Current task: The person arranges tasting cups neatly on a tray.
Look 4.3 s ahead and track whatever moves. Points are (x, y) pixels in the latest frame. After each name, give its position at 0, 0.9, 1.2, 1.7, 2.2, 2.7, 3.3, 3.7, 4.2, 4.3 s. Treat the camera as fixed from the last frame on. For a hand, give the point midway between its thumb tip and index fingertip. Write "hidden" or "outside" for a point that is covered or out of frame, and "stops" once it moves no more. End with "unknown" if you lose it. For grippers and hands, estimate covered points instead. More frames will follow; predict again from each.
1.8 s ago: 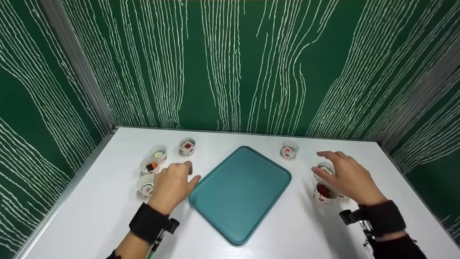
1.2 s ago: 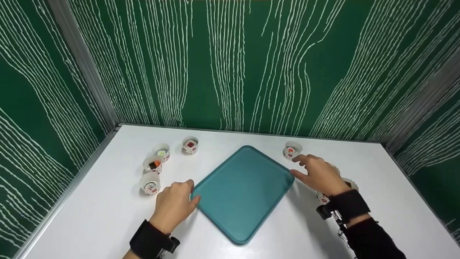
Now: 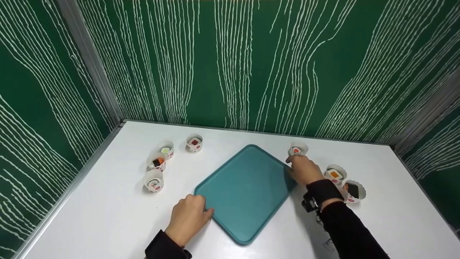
left hand: (217, 210) (217, 213) (218, 212) (216, 211) (213, 209) (209, 199) (210, 187) (211, 179) (215, 174) (215, 174)
right hand: (296, 164) (297, 165) (297, 165) (298, 165) (300, 171) (304, 181) (310, 194) (313, 204) (315, 217) (315, 218)

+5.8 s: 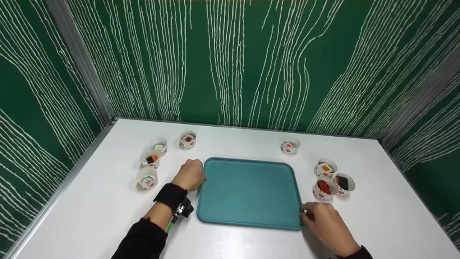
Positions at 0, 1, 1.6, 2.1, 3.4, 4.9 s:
paper cup with red-centered sushi roll: (188, 140) (188, 140) (188, 140) (190, 139) (200, 148) (243, 182)
left hand: (213, 175) (206, 159) (202, 132) (201, 134) (213, 146) (258, 181)
right hand: (310, 212) (311, 210) (314, 211) (320, 212) (309, 195) (270, 177)

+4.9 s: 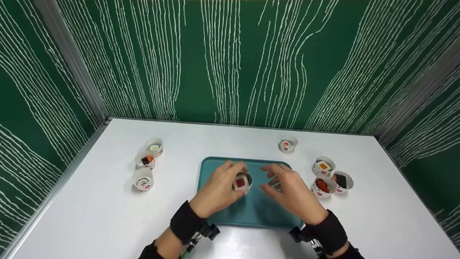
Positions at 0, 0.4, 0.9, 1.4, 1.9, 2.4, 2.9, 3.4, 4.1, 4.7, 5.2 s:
paper cup with red-centered sushi roll: (241, 183) (246, 187) (246, 187) (249, 184) (255, 183) (259, 184) (259, 186) (255, 183) (244, 174) (226, 166) (217, 164)
left hand: (256, 181) (260, 187) (261, 185) (256, 180) (258, 178) (261, 180) (261, 182) (252, 177) (227, 174) (214, 170) (211, 171)
right hand: (269, 177) (266, 181) (262, 184) (259, 184) (260, 182) (261, 182) (262, 185) (262, 182) (250, 172) (232, 164) (224, 160)

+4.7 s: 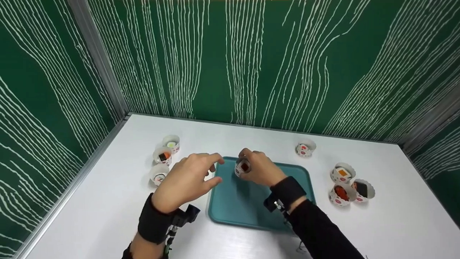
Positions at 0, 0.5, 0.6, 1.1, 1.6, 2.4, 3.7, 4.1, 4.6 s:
paper cup with red-centered sushi roll: (243, 167) (234, 164) (232, 163) stops
left hand: (232, 171) (228, 171) (228, 170) (227, 168) (223, 169) (228, 170) (206, 143) (193, 137) (189, 134)
right hand: (248, 165) (240, 160) (239, 160) (238, 157) (241, 156) (251, 164) (272, 189) (281, 197) (292, 205)

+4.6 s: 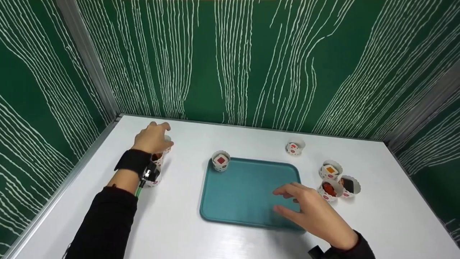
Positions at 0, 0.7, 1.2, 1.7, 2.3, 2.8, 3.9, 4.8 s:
paper cup with green-centered sushi roll: (163, 144) (163, 144) (165, 143) (167, 142) (172, 141) (179, 141) (198, 153) (232, 176)
left hand: (180, 134) (179, 138) (178, 142) (178, 142) (184, 139) (191, 140) (211, 153) (245, 176)
right hand: (281, 201) (295, 216) (297, 221) (297, 219) (295, 219) (296, 218) (296, 216) (288, 206)

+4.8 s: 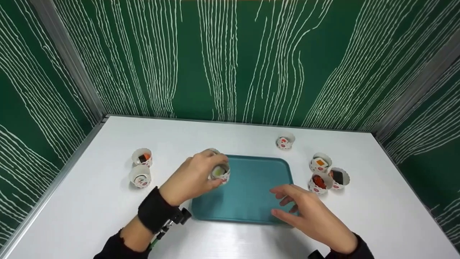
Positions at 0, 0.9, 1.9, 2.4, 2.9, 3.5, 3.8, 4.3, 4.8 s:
paper cup with green-centered sushi roll: (219, 173) (251, 197) (256, 194) (265, 196) (268, 198) (269, 200) (269, 201) (267, 201) (259, 188)
left hand: (235, 172) (266, 193) (261, 190) (267, 190) (268, 197) (271, 200) (270, 199) (255, 192) (244, 189)
right hand: (278, 200) (268, 196) (269, 195) (269, 194) (269, 198) (269, 200) (269, 200) (268, 200) (261, 186)

